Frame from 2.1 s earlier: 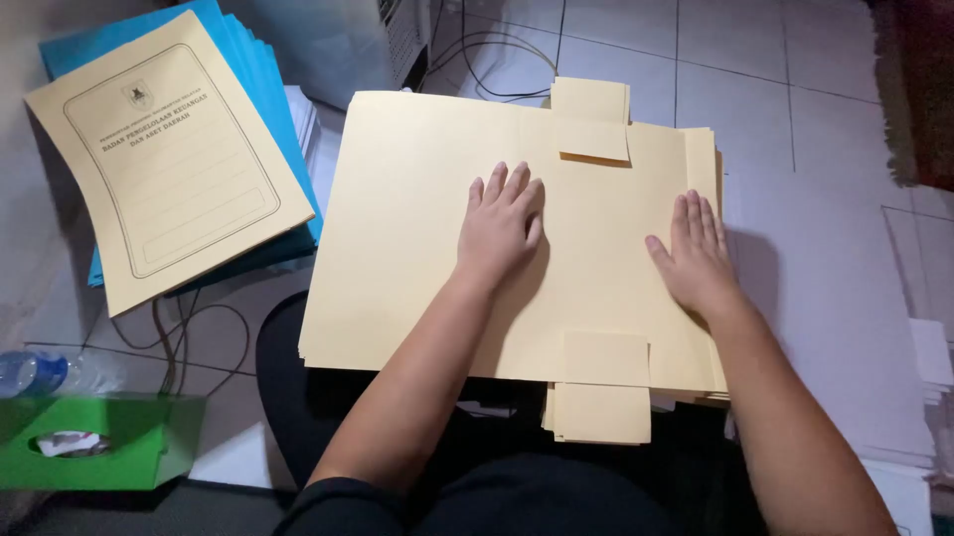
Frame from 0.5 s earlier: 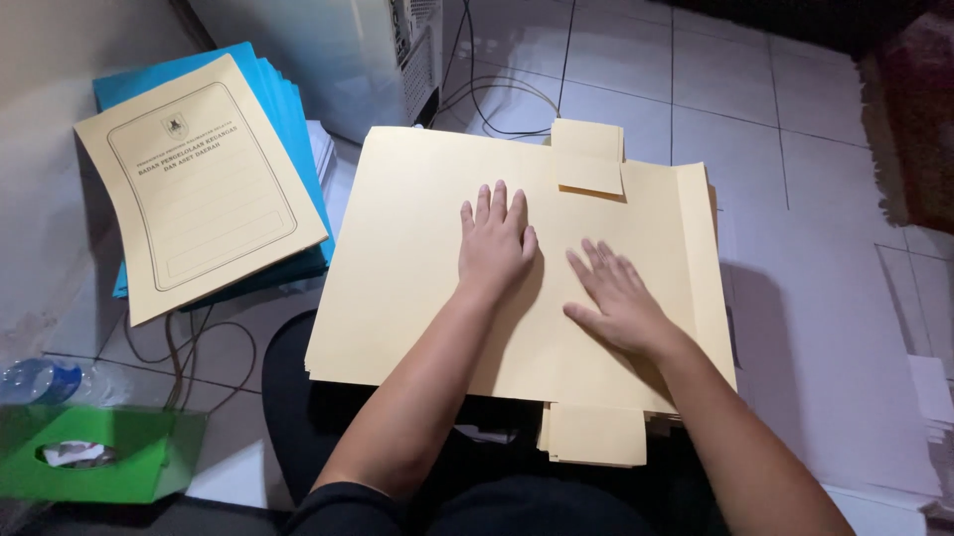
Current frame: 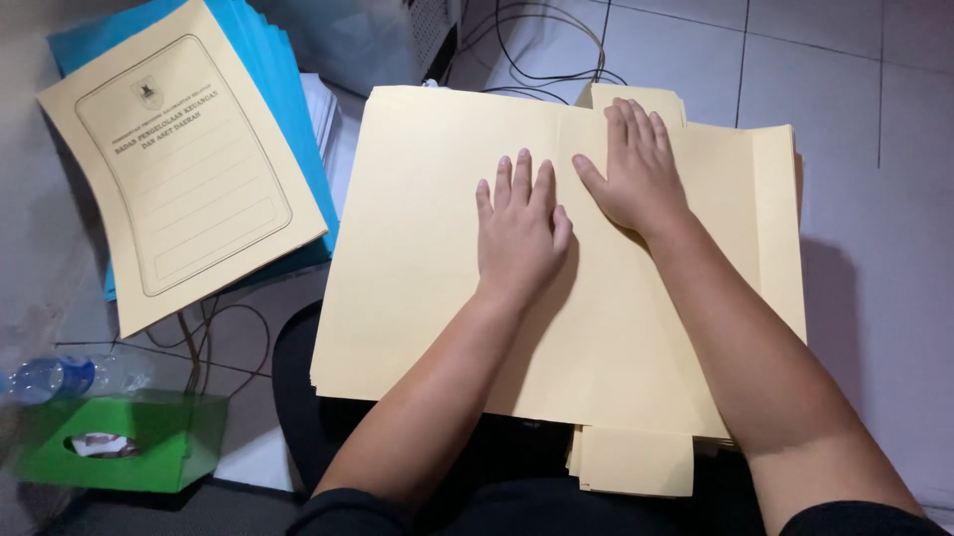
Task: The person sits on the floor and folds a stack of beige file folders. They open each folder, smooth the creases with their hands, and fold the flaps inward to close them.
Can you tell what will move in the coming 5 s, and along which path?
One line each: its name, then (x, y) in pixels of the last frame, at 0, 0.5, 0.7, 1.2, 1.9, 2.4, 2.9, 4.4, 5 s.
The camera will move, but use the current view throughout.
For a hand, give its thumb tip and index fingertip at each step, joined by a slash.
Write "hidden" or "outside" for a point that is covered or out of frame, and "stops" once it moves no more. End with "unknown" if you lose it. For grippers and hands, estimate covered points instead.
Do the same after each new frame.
left hand: (559, 212)/(548, 165) (558, 210)/(536, 163) (556, 208)/(532, 165) (547, 210)/(525, 168) (580, 201)/(531, 164) (599, 309)/(598, 255) (581, 274)/(582, 228) (529, 247)/(528, 204) (528, 248)/(522, 198)
right hand: (573, 155)/(605, 116) (622, 194)/(659, 156) (686, 250)/(730, 216) (705, 226)/(755, 190) (532, 180)/(541, 128) (685, 234)/(716, 202) (689, 239)/(722, 209) (528, 211)/(552, 151) (519, 185)/(537, 134)

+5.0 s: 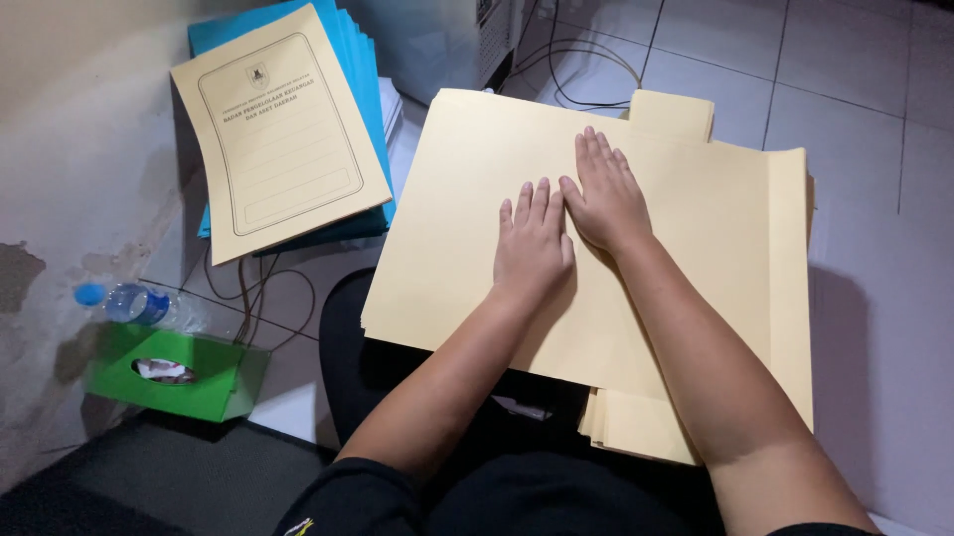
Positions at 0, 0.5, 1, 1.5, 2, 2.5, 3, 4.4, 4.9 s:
beige file folder: (599, 258) (598, 252) (597, 248) (601, 250) (602, 252) (587, 246) (594, 236) (614, 252) hidden
beige file folder: (282, 132) (282, 132) (282, 132) (282, 132) (282, 132) (282, 132) (282, 132) (362, 171) (685, 290)
left hand: (562, 236)/(560, 193) (583, 226)/(552, 185) (614, 134)/(609, 112) (614, 196)/(616, 163) (592, 242)/(598, 208) (554, 220)/(551, 190) (550, 223)/(545, 180) (443, 174)/(441, 181) (667, 319)/(663, 283)
right hand: (559, 180)/(578, 140) (707, 231)/(754, 211) (711, 228)/(757, 202) (702, 224)/(744, 203) (634, 265)/(669, 227) (557, 208)/(577, 165) (542, 157)/(566, 118) (532, 229)/(540, 199) (747, 336)/(785, 285)

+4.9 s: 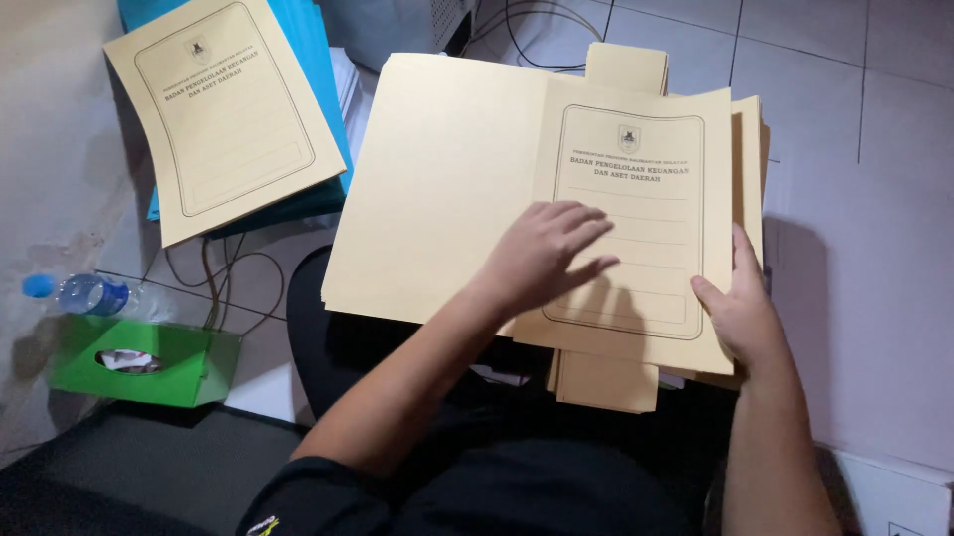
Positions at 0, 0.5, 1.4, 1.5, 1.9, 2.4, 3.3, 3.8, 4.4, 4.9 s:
beige file folder: (629, 231) (603, 221) (589, 217) (586, 220) (570, 201) (543, 213) (555, 208) (538, 212) stops
left hand: (616, 262)/(612, 228) (541, 217)/(548, 178) (546, 239)/(547, 194) (546, 241)/(546, 195) (528, 223)/(552, 194) (163, 204)/(202, 124) (550, 177)/(560, 149) (551, 186)/(559, 154) (551, 175)/(560, 140) (504, 170)/(507, 151)
right hand: (698, 277)/(734, 225) (709, 274)/(741, 229) (701, 271)/(742, 228) (699, 269)/(737, 225) (572, 233)/(578, 202) (508, 259)/(529, 208) (617, 257)/(649, 217) (676, 263)/(717, 230) (681, 138)/(712, 111) (704, 228)/(777, 221)

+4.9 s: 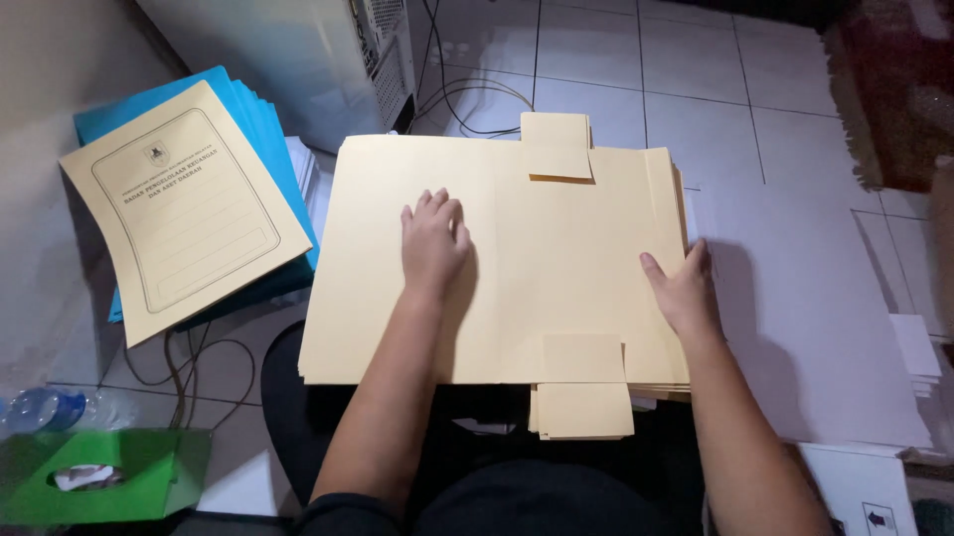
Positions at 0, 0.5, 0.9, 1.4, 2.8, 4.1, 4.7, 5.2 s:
beige file folder: (499, 261) (510, 262) (514, 262) (518, 288) (505, 257) (521, 263) (519, 260) (515, 256)
stack of open beige folders: (499, 268) (510, 270) (514, 269) (519, 297) (505, 263) (522, 269) stops
left hand: (460, 227)/(460, 209) (358, 239)/(325, 225) (359, 275)/(337, 287) (357, 315)/(358, 298) (349, 267)/(338, 276) (367, 266)/(352, 280) (419, 300)/(393, 275) (520, 312)/(511, 267)
right hand: (644, 255)/(703, 241) (646, 250)/(654, 260) (649, 257)/(647, 263) (674, 288)/(666, 267) (643, 244)/(643, 245) (649, 247)/(652, 257) (632, 366)/(611, 296) (522, 433)/(512, 351)

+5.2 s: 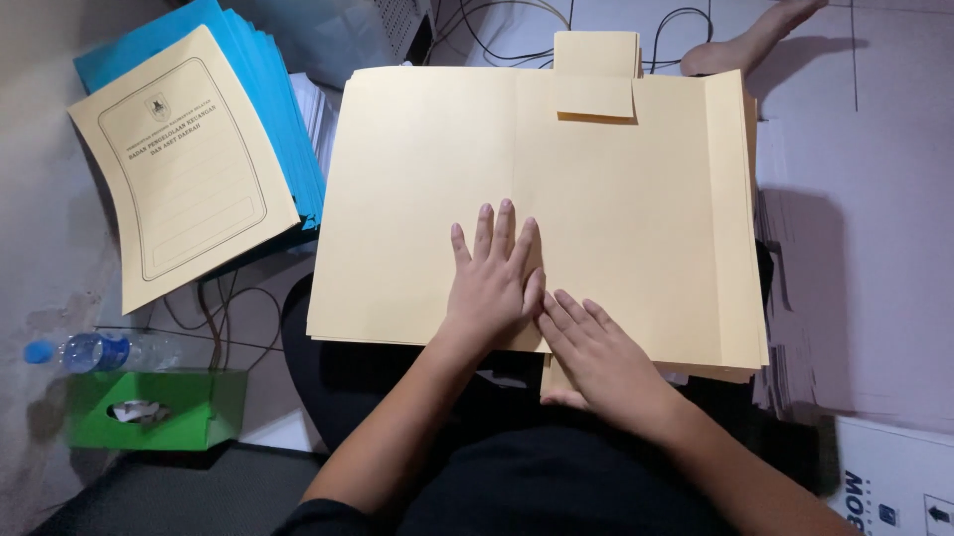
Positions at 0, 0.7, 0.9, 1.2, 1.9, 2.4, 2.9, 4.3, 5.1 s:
beige file folder: (537, 211) (530, 207) (534, 209) (544, 215) (543, 211) (554, 209) (533, 215) (613, 235) hidden
beige file folder: (185, 168) (185, 168) (185, 168) (185, 168) (185, 168) (185, 168) (185, 168) (399, 183) (578, 217)
left hand: (540, 275)/(533, 223) (536, 272)/(532, 223) (536, 267)/(529, 216) (540, 270)/(530, 222) (583, 99)/(568, 55) (511, 240)/(505, 193) (420, 212)/(422, 193) (528, 232)/(528, 227) (525, 237)/(516, 172)
right hand: (539, 402)/(532, 316) (534, 113)/(567, 81) (543, 101)/(574, 68) (629, 116)/(677, 92) (651, 145)/(700, 119) (654, 142)/(705, 110) (481, 187)/(504, 136) (550, 130)/(486, 139) (695, 249)/(730, 203)

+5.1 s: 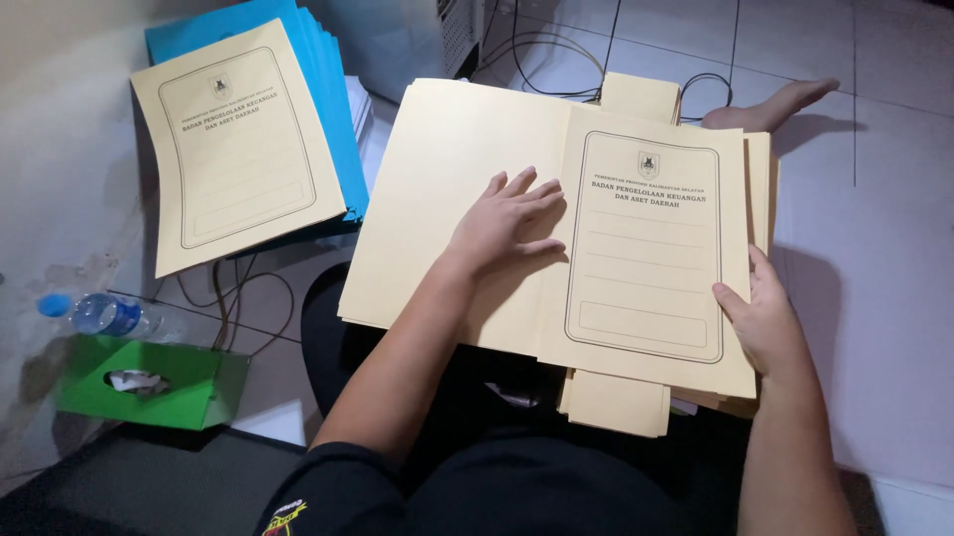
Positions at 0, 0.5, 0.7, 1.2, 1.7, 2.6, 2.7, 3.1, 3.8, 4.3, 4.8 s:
beige file folder: (614, 241) (613, 239) (612, 238) (571, 235) (581, 236) (561, 233) (560, 230) (564, 230) (562, 223) stops
left hand: (566, 253)/(563, 192) (555, 246)/(560, 203) (555, 245)/(558, 202) (546, 217)/(558, 198) (440, 181)/(420, 124) (571, 188)/(573, 158) (573, 189)/(573, 157) (570, 185)/(572, 157) (568, 184)/(568, 156) (573, 184)/(571, 150) (565, 186)/(564, 157)
right hand: (720, 285)/(753, 248) (735, 287)/(756, 252) (712, 280)/(742, 245) (547, 303)/(542, 234) (526, 290)/(542, 233) (692, 316)/(724, 281) (696, 306)/(720, 269) (701, 165)/(724, 136) (618, 405)/(666, 306) (568, 375)/(582, 302) (592, 160)/(628, 119)

